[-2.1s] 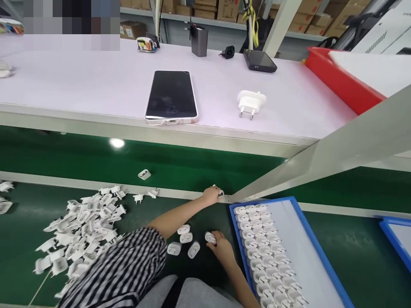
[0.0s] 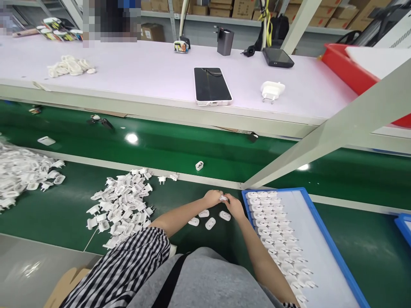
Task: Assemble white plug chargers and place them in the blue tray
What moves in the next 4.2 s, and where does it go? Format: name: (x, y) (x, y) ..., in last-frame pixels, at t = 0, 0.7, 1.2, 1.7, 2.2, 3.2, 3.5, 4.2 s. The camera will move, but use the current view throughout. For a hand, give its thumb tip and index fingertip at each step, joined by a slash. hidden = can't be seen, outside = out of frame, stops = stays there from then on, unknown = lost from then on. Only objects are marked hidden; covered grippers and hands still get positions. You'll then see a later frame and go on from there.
white charger body: (199, 165) (199, 165) (216, 165) (212, 198) (212, 198) (211, 193) stops
white two-pin plug cap: (173, 176) (173, 176) (173, 176) (173, 176) (209, 185) hidden hidden hidden
left hand: (221, 200)/(222, 196) (218, 204)/(219, 200) (218, 173)/(217, 169) (199, 194)/(199, 186) (205, 187)/(206, 183) (210, 193)/(210, 192) stops
right hand: (224, 199)/(222, 197) (224, 199)/(223, 198) (227, 207)/(227, 203) (232, 211)/(231, 200) (221, 197)/(220, 190) (216, 195)/(215, 194) stops

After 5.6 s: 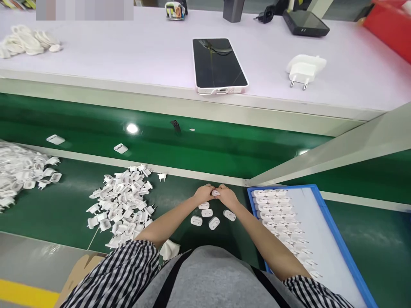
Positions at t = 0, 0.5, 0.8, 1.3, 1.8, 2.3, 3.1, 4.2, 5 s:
white charger body: (215, 193) (217, 190) (215, 193) (217, 192) (217, 192) (216, 191) (222, 196) (226, 195) (226, 195)
white charger body: (121, 148) (121, 148) (121, 148) (121, 148) (121, 148) (121, 148) (181, 194) (183, 201) (188, 194)
left hand: (215, 196)/(215, 191) (216, 195)/(216, 189) (214, 196)/(215, 191) (213, 196)/(213, 195) (212, 196)/(214, 198) (211, 199)/(213, 195) (202, 196)/(201, 184) (198, 198)/(197, 191) (199, 196)/(197, 194)
right hand: (217, 196)/(216, 192) (220, 192)/(219, 190) (217, 195)/(218, 193) (218, 193)/(217, 193) (217, 194)/(217, 193) (217, 194)/(216, 194) (217, 197)/(215, 186) (200, 193)/(196, 191) (201, 193)/(199, 193)

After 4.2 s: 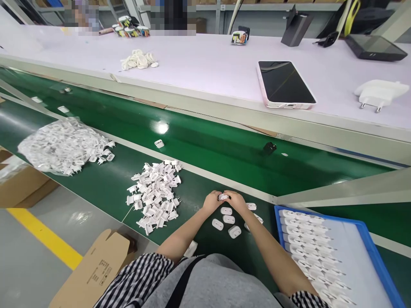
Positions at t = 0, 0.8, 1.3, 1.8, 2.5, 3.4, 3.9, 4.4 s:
left hand: (222, 201)/(222, 195) (223, 200)/(221, 198) (221, 197)/(220, 195) (221, 198)/(221, 198) (216, 234)/(219, 219) (232, 242)/(220, 211) (231, 237)/(226, 207) (220, 223)/(211, 192)
right hand: (225, 197)/(221, 194) (226, 198)/(224, 197) (225, 197)/(224, 195) (225, 195)/(224, 195) (236, 207)/(227, 197) (242, 232)/(237, 223) (231, 206)/(226, 200) (239, 205)/(233, 200)

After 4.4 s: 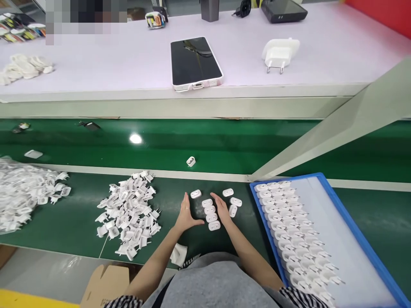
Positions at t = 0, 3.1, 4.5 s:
row of white plug chargers: (211, 215) outside (303, 200)
white charger body: (191, 161) (191, 161) (272, 164)
left hand: (202, 221)/(186, 193) outside (272, 169)/(276, 162)
right hand: (215, 196)/(210, 193) outside/(396, 248) (312, 218)/(305, 201)

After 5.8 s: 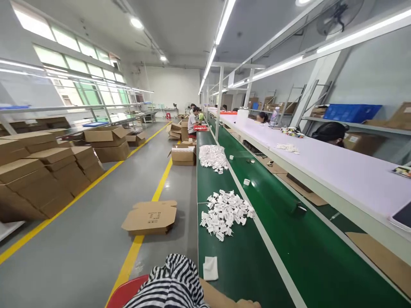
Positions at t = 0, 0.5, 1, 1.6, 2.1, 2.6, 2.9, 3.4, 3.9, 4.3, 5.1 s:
white charger body: hidden outside outside outside (252, 282) outside outside outside outside outside outside
white charger body: (247, 182) (247, 182) (247, 182) (247, 182) (247, 182) (247, 182) (247, 182) (247, 182) (247, 182) (247, 182) (283, 276)
white two-pin plug cap: hidden hidden hidden (243, 270) (253, 277) outside outside hidden hidden hidden hidden

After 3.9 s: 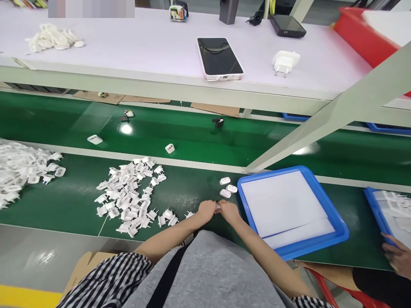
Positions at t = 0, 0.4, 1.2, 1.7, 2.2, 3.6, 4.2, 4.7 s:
white charger body: (218, 207) (218, 206) (231, 221) (233, 222) (233, 222) (233, 222) (233, 222) hidden
white charger body: (170, 148) (170, 148) (199, 173) (203, 197) (203, 198) (205, 210) hidden hidden
white two-pin plug cap: (189, 215) (189, 215) (189, 215) (190, 215) (207, 199) hidden hidden hidden
white two-pin plug cap: hidden hidden hidden hidden hidden hidden (155, 180) (203, 204)
left hand: (214, 207)/(215, 207) (213, 210)/(216, 210) (200, 177)/(200, 171) (183, 208)/(184, 205) (201, 202)/(202, 192) (203, 212)/(205, 215) (157, 187)/(161, 178) (198, 208)/(201, 205)
right hand: (219, 209)/(218, 207) (218, 210)/(217, 207) (227, 221)/(226, 213) (189, 223)/(189, 214) (205, 200)/(203, 196) (208, 213)/(207, 214) (219, 214)/(218, 211) (202, 205)/(201, 206)

